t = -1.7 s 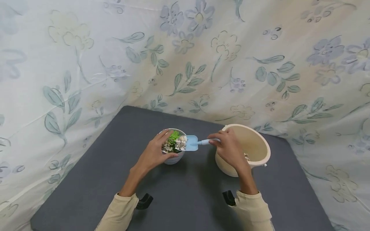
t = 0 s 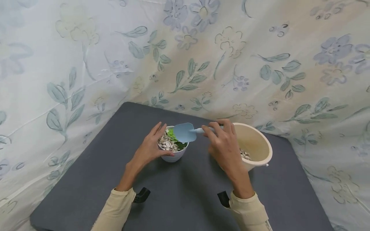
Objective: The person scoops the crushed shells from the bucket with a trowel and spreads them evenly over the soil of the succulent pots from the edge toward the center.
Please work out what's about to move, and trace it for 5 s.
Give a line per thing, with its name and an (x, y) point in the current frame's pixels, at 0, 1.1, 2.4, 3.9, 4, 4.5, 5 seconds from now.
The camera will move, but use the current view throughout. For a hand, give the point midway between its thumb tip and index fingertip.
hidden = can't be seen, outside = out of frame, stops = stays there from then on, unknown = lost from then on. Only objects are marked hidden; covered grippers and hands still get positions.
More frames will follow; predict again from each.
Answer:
light blue plastic trowel: (191, 132) (264, 142) (243, 149) (251, 144) (253, 144) (244, 140) (211, 142)
left hand: (170, 140) (214, 140) (234, 148) (234, 147) (234, 147) (214, 141) (185, 142)
right hand: (206, 129) (285, 145) (254, 148) (269, 145) (272, 144) (263, 141) (227, 140)

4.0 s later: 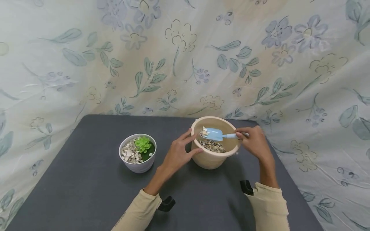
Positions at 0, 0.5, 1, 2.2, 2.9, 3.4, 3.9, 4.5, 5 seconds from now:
light blue plastic trowel: (220, 135) (209, 134) (176, 142) (143, 140) (171, 126) (223, 127) (215, 140) (209, 143) (212, 140)
left hand: (201, 142) (179, 140) (149, 147) (135, 149) (130, 145) (168, 134) (203, 142) stops
right hand: (237, 133) (226, 131) (192, 137) (156, 132) (188, 122) (236, 123) (223, 135) (218, 142) (225, 136)

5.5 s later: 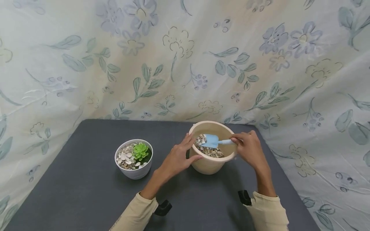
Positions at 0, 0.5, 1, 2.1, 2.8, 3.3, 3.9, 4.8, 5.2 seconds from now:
light blue plastic trowel: (217, 142) (220, 139) (192, 141) (148, 149) (139, 142) (149, 137) (198, 132) (215, 139) (205, 142)
left hand: (200, 147) (189, 145) (160, 145) (132, 155) (129, 150) (129, 150) (128, 149) (196, 143) (197, 144)
right hand: (233, 139) (237, 137) (209, 136) (161, 142) (151, 136) (163, 134) (216, 130) (222, 134) (218, 140)

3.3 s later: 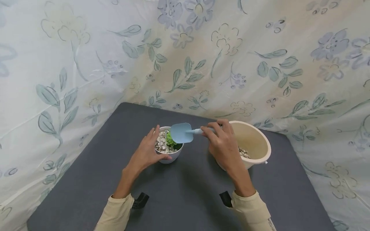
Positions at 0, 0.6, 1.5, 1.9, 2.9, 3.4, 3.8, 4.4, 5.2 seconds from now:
light blue plastic trowel: (189, 132) (237, 134) (248, 143) (238, 144) (253, 145) (260, 144) (259, 143) (241, 146) (218, 140)
left hand: (165, 141) (164, 140) (231, 144) (231, 145) (231, 145) (231, 143) (228, 141) (216, 142) (194, 139)
right hand: (204, 131) (257, 135) (257, 139) (252, 144) (272, 143) (281, 144) (280, 143) (261, 144) (237, 137)

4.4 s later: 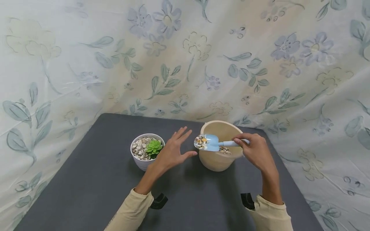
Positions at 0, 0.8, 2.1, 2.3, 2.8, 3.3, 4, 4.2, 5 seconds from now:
light blue plastic trowel: (217, 144) (196, 140) (159, 142) (156, 140) (153, 137) (164, 132) (229, 132) (234, 135) (219, 147)
left hand: (195, 142) (173, 142) (145, 146) (143, 146) (141, 144) (143, 145) (161, 140) (191, 140) (209, 143)
right hand: (235, 140) (213, 136) (171, 135) (166, 134) (165, 131) (180, 128) (245, 129) (247, 131) (230, 143)

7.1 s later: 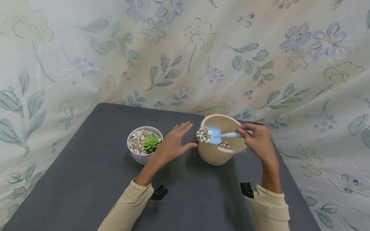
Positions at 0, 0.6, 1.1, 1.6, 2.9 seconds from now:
light blue plastic trowel: (220, 135) (207, 136) (191, 136) (176, 138) (162, 135)
left hand: (195, 135) (183, 138) (171, 138) (159, 141) (148, 142)
right hand: (239, 130) (226, 130) (209, 129) (192, 129) (176, 128)

